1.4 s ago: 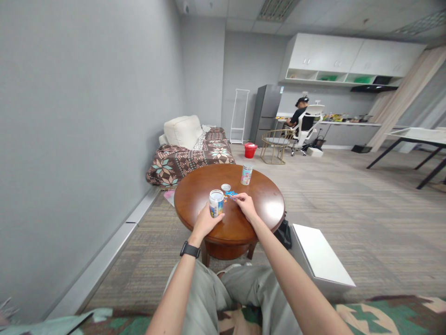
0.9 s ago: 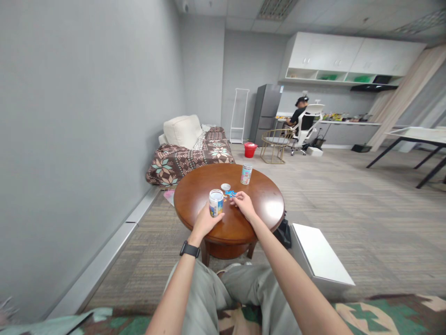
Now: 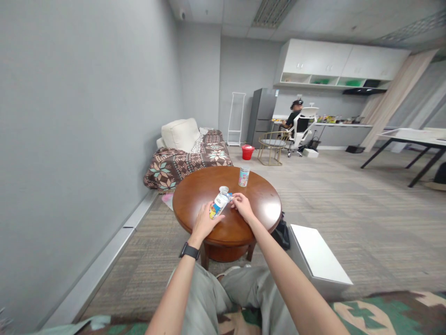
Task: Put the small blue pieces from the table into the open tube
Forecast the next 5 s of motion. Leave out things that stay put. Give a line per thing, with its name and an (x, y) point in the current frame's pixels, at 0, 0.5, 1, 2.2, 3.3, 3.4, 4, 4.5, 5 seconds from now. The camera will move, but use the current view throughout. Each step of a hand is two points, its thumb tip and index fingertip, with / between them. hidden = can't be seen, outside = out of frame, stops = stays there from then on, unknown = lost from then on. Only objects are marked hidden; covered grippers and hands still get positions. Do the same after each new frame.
left hand: (222, 216)/(215, 203) (222, 217)/(216, 205) (220, 215)/(213, 208) (219, 215)/(213, 210) stops
right hand: (231, 199)/(231, 198) (229, 194)/(223, 194) (229, 210)/(225, 199) (224, 208)/(221, 209) (227, 202)/(227, 202) stops

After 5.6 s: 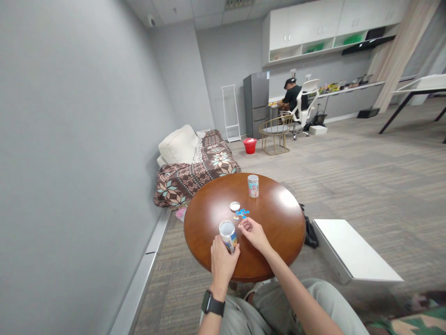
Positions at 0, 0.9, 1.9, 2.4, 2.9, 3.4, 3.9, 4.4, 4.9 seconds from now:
open printed tube: (229, 235) (234, 237) (232, 238) (236, 232) (244, 229) (245, 229) (244, 226) (239, 226) (239, 226)
small blue piece: hidden hidden (246, 232) (247, 223) (256, 216) hidden hidden hidden hidden
bunch of small blue pieces: (242, 213) (242, 213) (242, 213) (242, 213) (242, 213) (242, 213) (240, 211) (243, 216) (247, 221)
left hand: (234, 245)/(228, 242) (237, 247)/(231, 238) (238, 248)/(232, 244) (244, 246)/(238, 230) (248, 241)/(244, 231) (249, 242)/(243, 232) (246, 241)/(239, 233) (243, 237)/(236, 229) (243, 236)/(237, 228)
right hand: (240, 227)/(241, 228) (242, 221)/(237, 222) (246, 234)/(242, 233) (249, 226)/(243, 225) (256, 218)/(257, 215) (252, 214)/(249, 204) (247, 227)/(239, 218) (246, 223)/(241, 223) (249, 223)/(243, 222)

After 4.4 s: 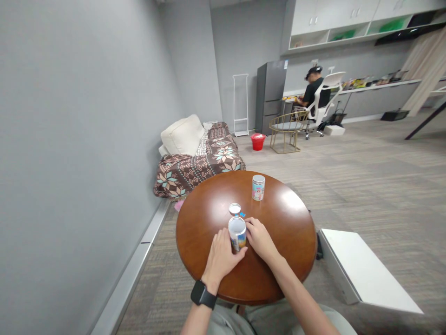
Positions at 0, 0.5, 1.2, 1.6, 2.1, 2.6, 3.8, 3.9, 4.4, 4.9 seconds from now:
bunch of small blue pieces: (244, 221) (248, 228) (249, 231) (251, 232) (252, 234) (253, 236) (253, 236) (252, 236) (253, 232) (253, 232)

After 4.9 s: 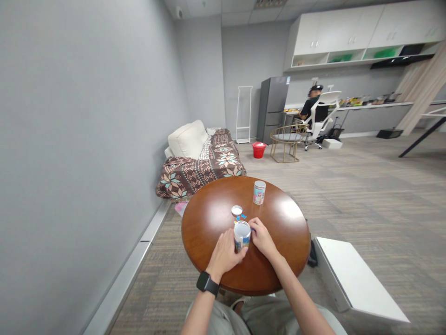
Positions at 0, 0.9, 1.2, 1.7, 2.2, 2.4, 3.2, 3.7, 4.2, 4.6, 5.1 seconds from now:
right hand: (254, 232)/(246, 232) (257, 235)/(248, 229) (256, 230)/(249, 228) (254, 229)/(249, 228) (253, 229)/(247, 227) (253, 229)/(246, 225) (254, 224)/(250, 224) (251, 225)/(248, 222) (250, 225)/(248, 225) (250, 231)/(245, 225) (245, 232)/(242, 228)

